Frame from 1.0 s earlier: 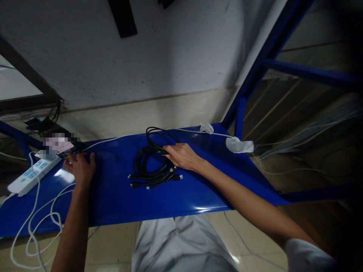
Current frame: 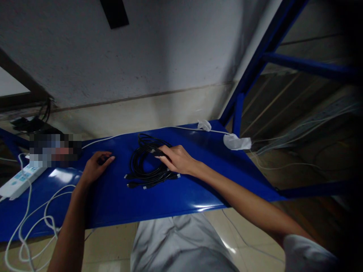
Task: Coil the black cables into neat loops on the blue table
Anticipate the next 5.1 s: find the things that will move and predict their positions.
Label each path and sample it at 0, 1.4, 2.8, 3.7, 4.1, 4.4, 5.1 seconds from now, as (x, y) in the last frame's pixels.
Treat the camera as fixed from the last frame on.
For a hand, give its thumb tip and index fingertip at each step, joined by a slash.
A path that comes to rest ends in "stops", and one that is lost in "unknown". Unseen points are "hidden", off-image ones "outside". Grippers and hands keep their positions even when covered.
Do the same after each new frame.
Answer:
left hand: (114, 157)/(111, 155) (138, 159)/(137, 154) (152, 167)/(153, 168) (156, 166)/(156, 163) (157, 168)/(155, 164) (156, 168)/(155, 166) (160, 167)/(160, 160)
right hand: (158, 157)/(157, 152) (150, 174)/(147, 163) (155, 161)/(155, 162) (155, 160)/(155, 161) (156, 158)/(156, 160) (156, 157)/(155, 161) (160, 162)/(159, 162)

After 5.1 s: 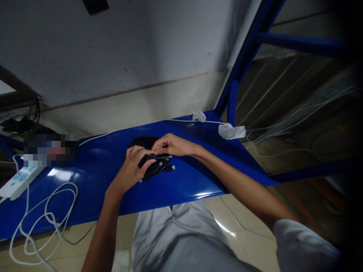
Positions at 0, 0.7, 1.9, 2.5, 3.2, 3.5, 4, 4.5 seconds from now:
bundle of coiled black cables: (150, 157) (149, 157) (149, 155) (148, 156) (147, 155) (147, 156) (145, 158) (142, 154)
left hand: (154, 160)/(155, 153) (152, 161)/(152, 157) (149, 161)/(148, 160) (152, 163)/(152, 161) (149, 156)/(146, 155) (149, 157)/(148, 156) (112, 151)/(112, 152) (131, 135)/(131, 141)
right hand: (154, 155)/(153, 155) (147, 159)/(148, 157) (148, 156)/(154, 161) (148, 154)/(154, 159) (146, 151)/(152, 158) (145, 153)/(150, 158) (145, 164)/(141, 161) (146, 170)/(139, 168)

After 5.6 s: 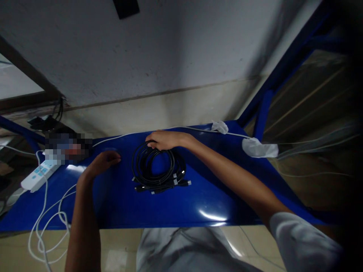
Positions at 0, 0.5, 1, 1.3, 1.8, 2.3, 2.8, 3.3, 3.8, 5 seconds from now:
left hand: (122, 160)/(120, 160) (135, 139)/(135, 139) (148, 137)/(146, 138) (146, 137)/(145, 137) (146, 137)/(145, 137) (147, 142)/(145, 139) (147, 143)/(145, 140) (151, 144)/(148, 137) (152, 146)/(149, 137) (152, 145)/(151, 141)
right hand: (150, 146)/(153, 149) (146, 140)/(149, 145) (145, 139)/(149, 142) (147, 139)/(148, 140) (145, 141)/(147, 140) (146, 139)/(148, 138) (147, 141)/(148, 139) (149, 139)/(149, 138) (150, 140)/(150, 139) (153, 140)/(152, 138)

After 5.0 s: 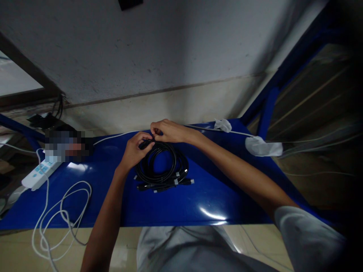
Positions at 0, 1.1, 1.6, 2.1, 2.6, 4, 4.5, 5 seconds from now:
left hand: (154, 143)/(154, 139) (156, 145)/(153, 140) (158, 147)/(152, 138) (158, 146)/(155, 144) (154, 144)/(155, 143) (120, 131)/(111, 129) (106, 136)/(95, 138) (105, 137)/(95, 140)
right hand: (155, 138)/(155, 136) (152, 141)/(157, 143) (152, 142)/(156, 144) (152, 142)/(156, 144) (153, 142)/(158, 146) (160, 151)/(155, 146) (163, 149)/(155, 147) (163, 150)/(156, 146)

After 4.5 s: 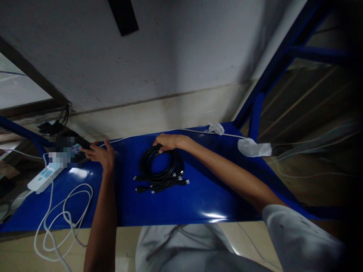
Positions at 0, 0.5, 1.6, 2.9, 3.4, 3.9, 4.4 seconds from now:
bundle of coiled black cables: (161, 166) (161, 166) (173, 163) (175, 161) (175, 160) (177, 161) (178, 160)
left hand: (107, 140)/(97, 143) (107, 141)/(97, 145) (120, 140)/(112, 138) (128, 142)/(127, 140) (142, 141)/(141, 137) (184, 183)/(184, 171) (164, 150)/(165, 146)
right hand: (160, 152)/(154, 150) (161, 153)/(154, 149) (170, 150)/(161, 150) (175, 189)/(171, 169) (178, 191)/(176, 170) (188, 179)/(183, 169) (192, 142)/(190, 141)

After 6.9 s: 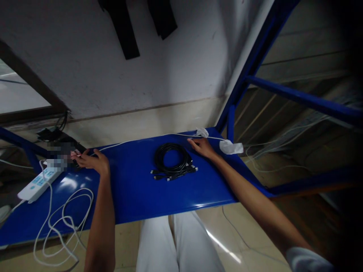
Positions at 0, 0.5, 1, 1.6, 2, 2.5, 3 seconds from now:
left hand: (100, 148)/(94, 149) (102, 149)/(94, 148) (103, 149)/(95, 150) (103, 150)/(94, 151) (105, 148)/(97, 149) (107, 149)/(98, 148) (109, 148)/(99, 148)
right hand: (188, 140)/(194, 149) (189, 140)/(195, 149) (193, 137)/(198, 148) stops

